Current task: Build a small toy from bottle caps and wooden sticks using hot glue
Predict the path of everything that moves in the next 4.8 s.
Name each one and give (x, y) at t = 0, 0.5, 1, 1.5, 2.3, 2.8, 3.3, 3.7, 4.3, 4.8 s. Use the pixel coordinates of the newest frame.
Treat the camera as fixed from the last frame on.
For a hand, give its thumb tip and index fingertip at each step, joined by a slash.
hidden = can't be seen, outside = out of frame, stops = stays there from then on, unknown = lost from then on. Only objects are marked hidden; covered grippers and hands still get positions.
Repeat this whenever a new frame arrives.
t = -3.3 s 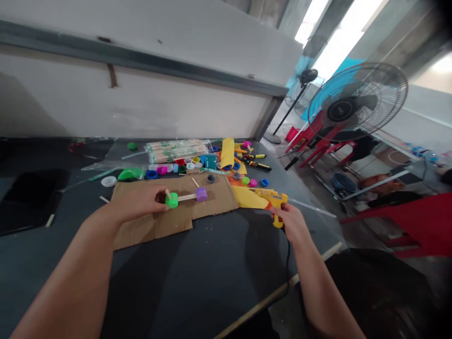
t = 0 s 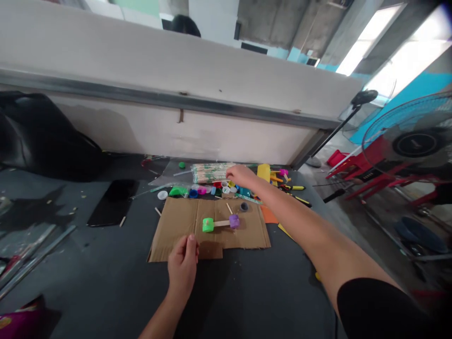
long wooden stick: hidden hidden hidden hidden (235, 180) (215, 251) (211, 247) (210, 247) (210, 247) (210, 260)
left hand: (194, 234)/(199, 248) (196, 235)/(200, 248) (194, 236)/(199, 250) (195, 236)/(200, 249) (190, 231)/(193, 234) (199, 225)/(203, 218) (202, 221)/(206, 217) (203, 222)/(207, 217) (202, 221)/(206, 216) (200, 221)/(206, 209)

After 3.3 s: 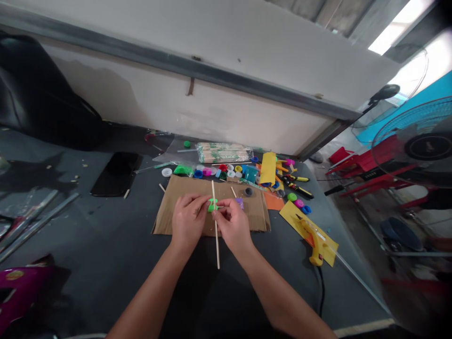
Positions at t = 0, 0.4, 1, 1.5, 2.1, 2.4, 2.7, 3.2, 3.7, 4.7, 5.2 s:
long wooden stick: (215, 225) (215, 224) (214, 225) (214, 236) (241, 178) (238, 175) (256, 182) (238, 169) (236, 169) (240, 172) (253, 179)
short wooden stick piece: (233, 192) (233, 192) (233, 192) (233, 192) (233, 192) (233, 192) (242, 186) (232, 182) (231, 184) (225, 194) (225, 194)
left hand: (208, 200)/(212, 197) (209, 201)/(212, 197) (207, 200)/(211, 196) (205, 199)/(212, 189) (199, 200)/(202, 190) (194, 198)/(197, 188) (192, 200)/(193, 193) (177, 201)/(179, 192) (164, 200)/(169, 192) (170, 198)/(169, 192) (171, 198)/(169, 190)
right hand: (214, 210)/(217, 207) (212, 210)/(216, 207) (213, 210)/(217, 207) (211, 222)/(214, 211) (237, 187)/(240, 189) (236, 182)/(237, 184) (244, 179)/(244, 184) (235, 177)/(236, 183) (233, 175)/(232, 177) (237, 176)/(236, 178) (239, 176)/(237, 176)

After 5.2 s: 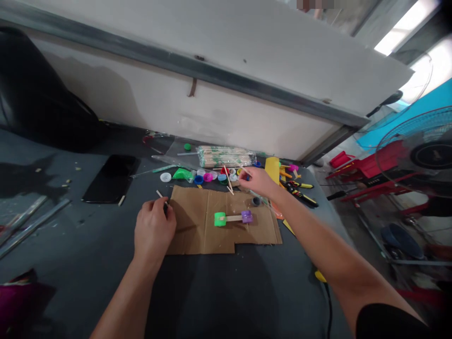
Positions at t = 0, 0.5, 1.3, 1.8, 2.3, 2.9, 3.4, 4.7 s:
long wooden stick: (257, 186) (248, 211) (258, 195) (234, 249) (229, 253) (228, 254) stops
left hand: (169, 206)/(167, 197) (214, 224)/(218, 215) (211, 219)/(214, 214) (219, 219)/(222, 212) (210, 214)/(220, 199) (209, 216)/(222, 201) stops
right hand: (242, 183)/(240, 183) (225, 213)/(224, 210) (246, 180)/(247, 183) (228, 224)/(230, 232) (224, 227)/(228, 235) (223, 229)/(225, 233) stops

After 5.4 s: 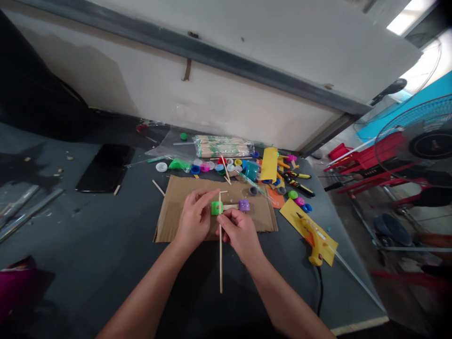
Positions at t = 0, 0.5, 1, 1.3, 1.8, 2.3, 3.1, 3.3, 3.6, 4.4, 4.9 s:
left hand: (206, 205)/(219, 191) (208, 204)/(219, 191) (208, 203)/(219, 193) (208, 204)/(219, 193) (208, 203)/(218, 191) (208, 204)/(220, 192) (210, 201)/(218, 191) (206, 199)/(209, 200) (221, 219)/(216, 238) (224, 225)/(223, 240) (226, 226)/(224, 240)
right hand: (218, 215)/(220, 221) (218, 216)/(219, 222) (218, 216)/(220, 223) (218, 215)/(220, 222) (218, 215)/(220, 222) (217, 215)/(220, 222) (218, 215)/(220, 222) (218, 215)/(221, 222) (223, 215)/(225, 222) (228, 190)/(220, 187) (225, 191)/(218, 191)

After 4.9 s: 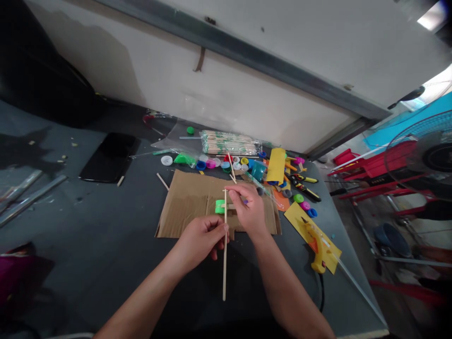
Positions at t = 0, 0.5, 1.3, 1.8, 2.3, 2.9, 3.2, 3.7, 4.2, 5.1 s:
long wooden stick: (225, 245) (226, 244) (224, 242) (225, 243) (226, 246) (226, 246) (226, 246) (225, 246) (225, 247) (222, 224)
left hand: (231, 226)/(228, 240) (232, 226)/(229, 240) (231, 220)/(228, 227) (232, 219)/(229, 224) (233, 221)/(230, 228) (232, 221)/(230, 226) (232, 220)/(229, 225) (232, 220)/(228, 223) (232, 220)/(229, 223) (226, 225)/(227, 230)
right hand: (232, 190)/(225, 189) (230, 192)/(225, 190) (230, 191)/(226, 190) (229, 191)/(225, 190) (231, 193)/(225, 192) (230, 193)/(225, 193) (229, 193)/(225, 193) (228, 193)/(225, 193) (228, 193)/(224, 193) (249, 204)/(245, 203)

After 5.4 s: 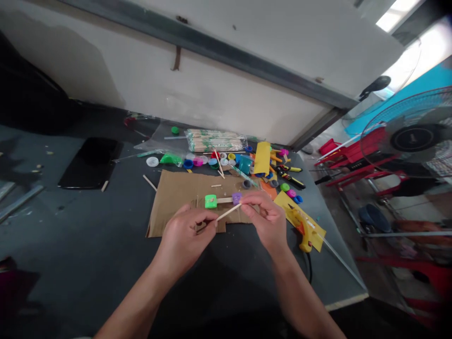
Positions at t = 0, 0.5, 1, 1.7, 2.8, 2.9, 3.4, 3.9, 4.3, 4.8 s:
long wooden stick: (215, 221) (220, 248) (197, 228) (191, 225) (196, 229) (197, 229) (198, 229) stops
short wooden stick piece: (216, 186) (216, 186) (216, 186) (221, 191) (212, 200) (212, 200) (213, 201) (214, 200) (223, 197) (222, 193)
left hand: (215, 223)/(223, 224) (234, 230)/(233, 231) (212, 214)/(208, 213) (202, 206)/(199, 208) (209, 212)/(209, 216) (209, 212)/(209, 217) (209, 213)/(209, 219) (209, 214)/(210, 220) (210, 214)/(211, 216) (209, 216)/(211, 217)
right hand: (245, 205)/(241, 205) (247, 205)/(244, 205) (242, 188)/(238, 190) (223, 192)/(220, 182) (210, 205)/(213, 199) (210, 205)/(212, 200) (210, 206)/(212, 203) (211, 206)/(213, 204) (219, 198)/(223, 198) (220, 193)/(224, 193)

